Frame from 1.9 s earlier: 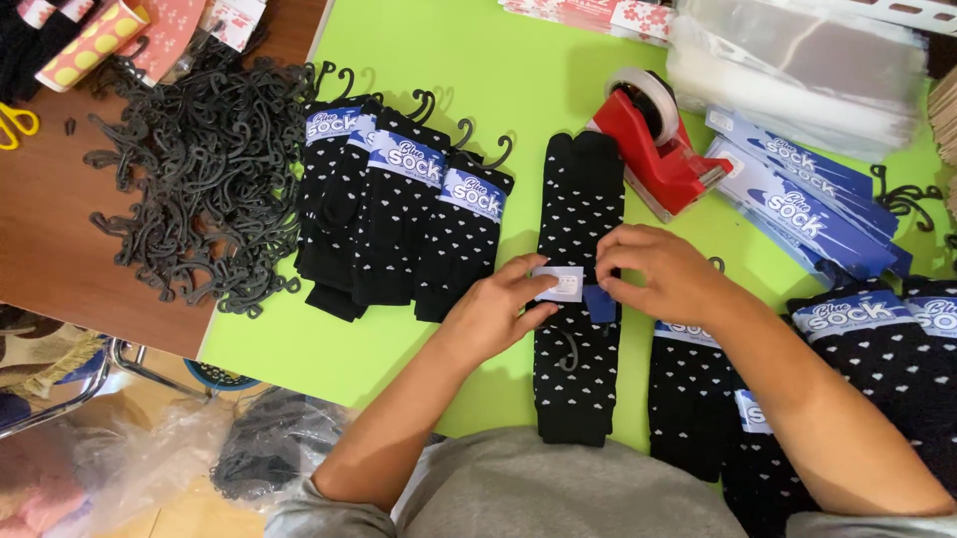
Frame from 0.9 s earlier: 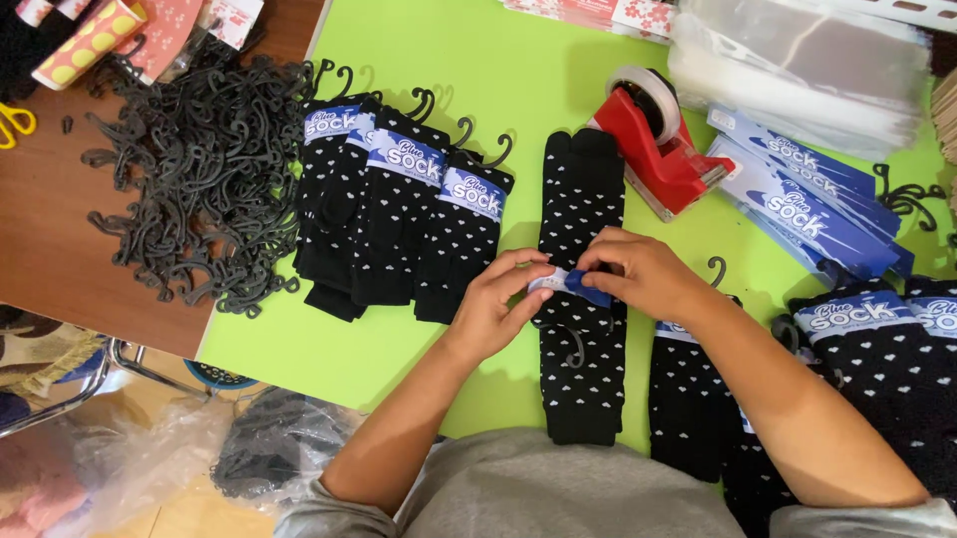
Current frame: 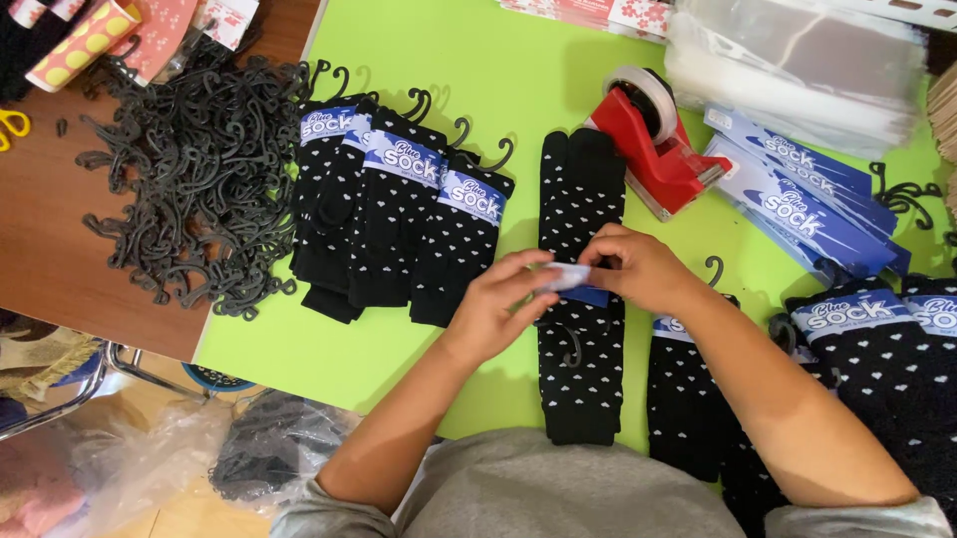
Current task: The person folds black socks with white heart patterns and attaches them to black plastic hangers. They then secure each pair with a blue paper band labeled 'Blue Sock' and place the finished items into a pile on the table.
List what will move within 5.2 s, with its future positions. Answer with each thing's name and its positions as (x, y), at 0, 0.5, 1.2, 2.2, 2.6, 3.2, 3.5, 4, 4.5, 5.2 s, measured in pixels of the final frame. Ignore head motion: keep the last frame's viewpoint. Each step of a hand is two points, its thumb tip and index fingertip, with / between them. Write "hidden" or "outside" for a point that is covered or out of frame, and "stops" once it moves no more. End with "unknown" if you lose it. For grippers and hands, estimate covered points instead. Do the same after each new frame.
black heart-patterned sock pair: (582, 244) (579, 247) (579, 246) (578, 250) (582, 247) (578, 238) (513, 248) (409, 233) stops
black heart-patterned sock pair: (582, 386) (582, 386) (582, 386) (582, 386) (582, 386) (582, 386) (582, 386) (586, 293) (560, 289) (560, 284)
Blue Sock paper band: (573, 281) (575, 286) (576, 284) (579, 286) (580, 286) (578, 267) (533, 201) (419, 172) stops
black plastic hanger: (571, 345) (569, 347) (574, 347) (573, 347) (575, 345) (597, 326) (540, 248) (445, 117) stops
left hand: (555, 295)/(562, 271) (563, 305)/(573, 280) (568, 303)/(578, 273) (568, 305)/(577, 275) (571, 307)/(577, 275) (541, 259)/(570, 252) (500, 249)/(486, 219) (529, 266)/(515, 227) (581, 368)/(595, 316) (577, 365)/(603, 319)
right hand: (581, 279)/(584, 271) (700, 163)/(707, 150) (712, 196)/(704, 204) (721, 204)/(713, 197) (689, 239)/(682, 236) (632, 312)/(594, 264) (606, 184)/(589, 154) (591, 147)/(592, 146) (579, 167)/(584, 137) (578, 157)/(577, 157)

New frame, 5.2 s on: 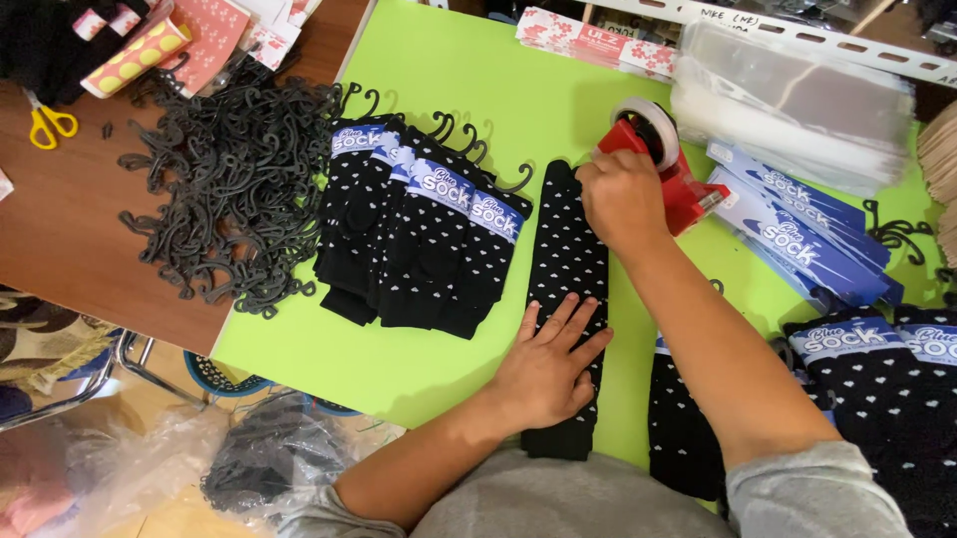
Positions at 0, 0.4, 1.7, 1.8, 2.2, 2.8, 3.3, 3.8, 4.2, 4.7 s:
black heart-patterned sock pair: (570, 299) (599, 283) (575, 331) (575, 331) (573, 332) (577, 349) (582, 354) (578, 340) stops
Blue Sock paper band: hidden hidden hidden hidden hidden hidden (793, 239) (776, 229) (766, 224) (774, 221)
black plastic hanger: hidden hidden hidden hidden (913, 171) (637, 249) (592, 267) (611, 257) stops
left hand: (583, 377)/(610, 333) (575, 297)/(551, 244) (576, 284)/(542, 295) (577, 285)/(547, 298) (577, 285)/(563, 268) (611, 279)/(605, 262) (611, 319)/(591, 304) (587, 303)/(569, 264) (556, 299)/(540, 261) (602, 351)/(600, 292)
right hand: (590, 182)/(589, 181) (648, 185)/(642, 128) (892, 231)/(898, 221) (873, 227)/(872, 217) outside (639, 255)/(632, 251) (594, 273)/(587, 273) (706, 209)/(701, 193) (755, 203)/(760, 200) (789, 187)/(784, 185)

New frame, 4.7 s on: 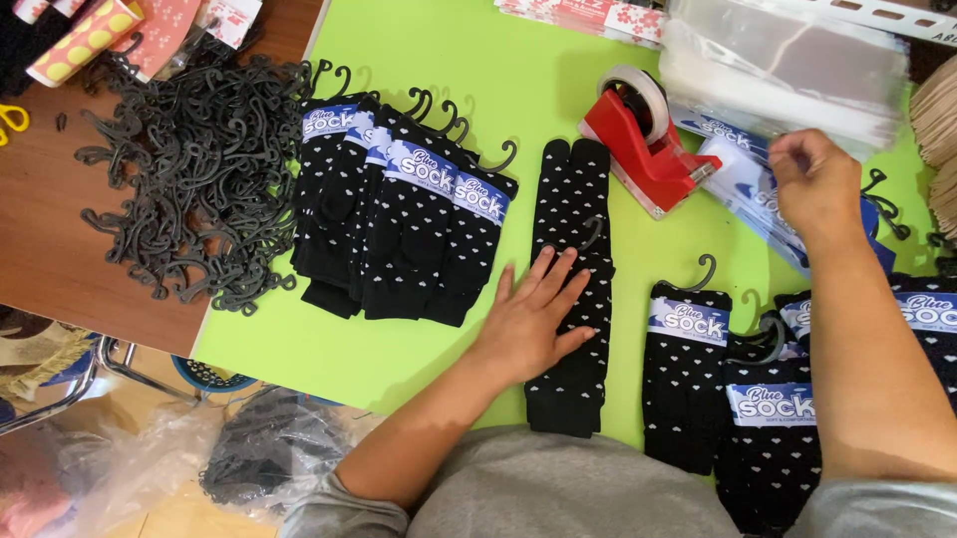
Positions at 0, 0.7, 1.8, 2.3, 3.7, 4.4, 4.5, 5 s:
black heart-patterned sock pair: (568, 321) (564, 328) (566, 325) (591, 291) (573, 256) (572, 251) (572, 249) (574, 260)
Blue Sock paper band: (763, 191) (749, 175) (572, 286) (583, 258) (574, 297) (575, 296) (576, 297) (565, 276)
black plastic hanger: (591, 235) (591, 235) (590, 235) (640, 345) (571, 352) (575, 350) (576, 351) (598, 337)
left hand: (590, 333)/(587, 272) (530, 296)/(533, 276) (544, 293)/(528, 274) (552, 280)/(559, 260) (564, 312)/(571, 284) (566, 313)/(572, 278) (568, 317)/(574, 285) (510, 270)/(550, 260)
right hand: (777, 155)/(771, 153) (760, 171)/(760, 171) (604, 295)/(606, 259) (624, 287)/(635, 274) (691, 178)/(700, 156) (653, 257)/(646, 258) (618, 289)/(595, 228) (644, 301)/(591, 269)

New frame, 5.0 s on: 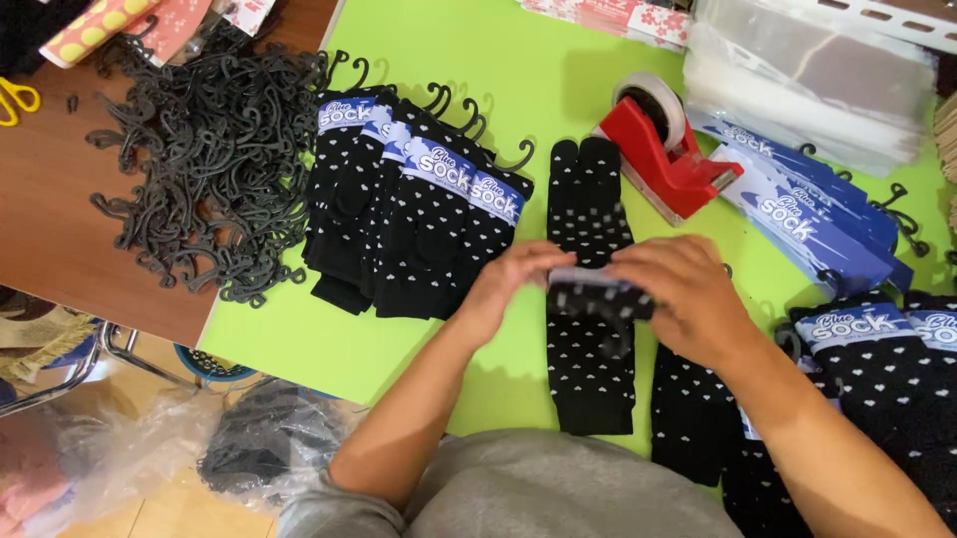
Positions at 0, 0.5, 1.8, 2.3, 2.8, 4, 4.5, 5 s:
black heart-patterned sock pair: (594, 262) (474, 222) stops
black heart-patterned sock pair: (591, 374) (588, 289) (564, 315) (557, 316) (562, 319) (563, 319) (569, 346) (569, 343)
Blue Sock paper band: (585, 278) (497, 165) stops
black plastic hanger: (616, 341) (532, 115) stops
black plastic hanger: hidden hidden hidden hidden hidden hidden (597, 264) (614, 287)
left hand: (528, 269)/(567, 260) (447, 211)/(422, 175) (536, 244)/(559, 231) (547, 260)/(531, 218) (549, 307)/(544, 291) (599, 282)/(583, 259) (622, 307)/(600, 284) (615, 302)/(607, 287)
right hand: (661, 306)/(610, 271) (597, 166)/(580, 142) (589, 373)/(569, 342) (890, 223)/(907, 227) (901, 181)/(910, 164) (578, 361)/(580, 368) (607, 282)/(597, 278) (643, 286)/(645, 293)

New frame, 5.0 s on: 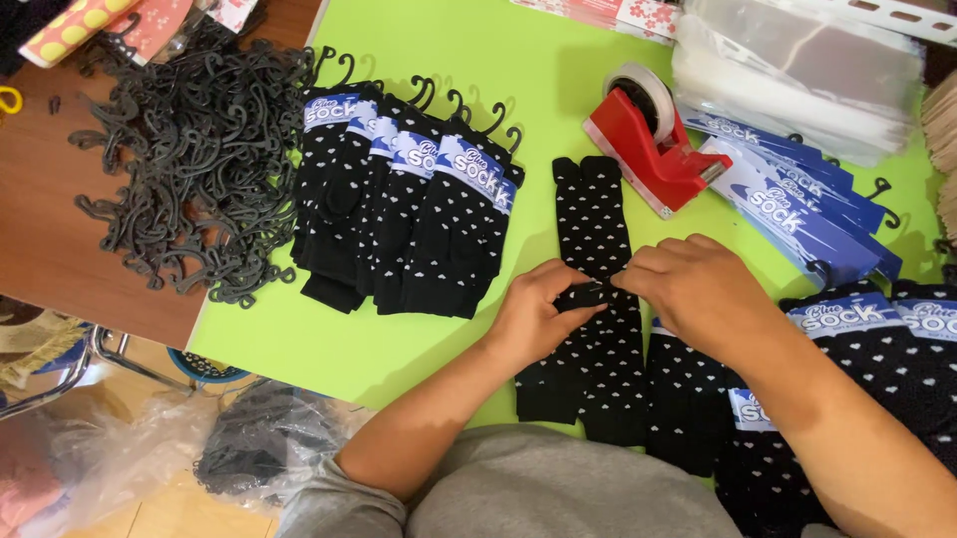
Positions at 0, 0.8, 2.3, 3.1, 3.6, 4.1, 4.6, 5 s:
black heart-patterned sock pair: (556, 344) (560, 326) (595, 275) (579, 257) (577, 252) stops
Blue Sock paper band: (778, 211) (775, 180) (583, 254) (572, 292) (578, 288) (575, 295) stops
black plastic hanger: (601, 287) (588, 232) (578, 245) (580, 347) stops
left hand: (602, 302)/(594, 287) (577, 292)/(571, 250) (555, 279)/(550, 242) (548, 310)/(547, 281) (564, 305)/(566, 293) (561, 311)/(567, 296) (563, 307)/(567, 287) (565, 312)/(569, 285)
right hand: (629, 286)/(631, 293) (807, 159)/(806, 140) (626, 289)/(639, 270) (585, 297)/(577, 271) (582, 313)/(581, 287) (688, 170)/(692, 158) (715, 203)/(705, 203) (593, 292)/(579, 232)

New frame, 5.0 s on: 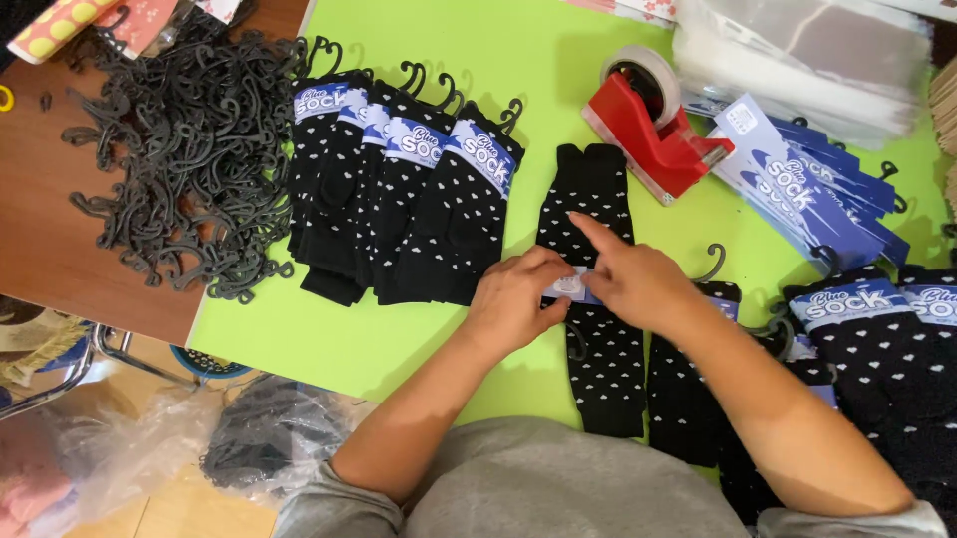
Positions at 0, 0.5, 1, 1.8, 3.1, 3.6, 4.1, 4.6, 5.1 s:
black heart-patterned sock pair: (577, 239) (578, 246) (395, 160) stops
black heart-patterned sock pair: (610, 363) (610, 363) (590, 295) (610, 235) (567, 304) (565, 304) (568, 326) (565, 330) (578, 341)
Blue Sock paper band: (574, 285) (573, 266) (391, 100) stops
black plastic hanger: (576, 341) (594, 324) (403, 44) stops
black plastic hanger: hidden hidden hidden hidden hidden hidden (887, 60) (565, 258) (604, 234)
left hand: (566, 303)/(570, 275) (521, 256)/(555, 248) (399, 177)/(362, 133) (560, 346)/(556, 338) (532, 309)/(520, 267) (535, 309)/(529, 273) (547, 313)/(529, 269) (574, 272)/(575, 287) (590, 291)/(567, 263)
right hand: (594, 282)/(579, 221) (638, 286)/(594, 261) (594, 192)/(593, 163) (664, 93)/(669, 48) (904, 208)/(916, 188) (884, 215)/(900, 212) (877, 100)/(861, 96) (587, 273)/(591, 262) (607, 242)/(603, 237)

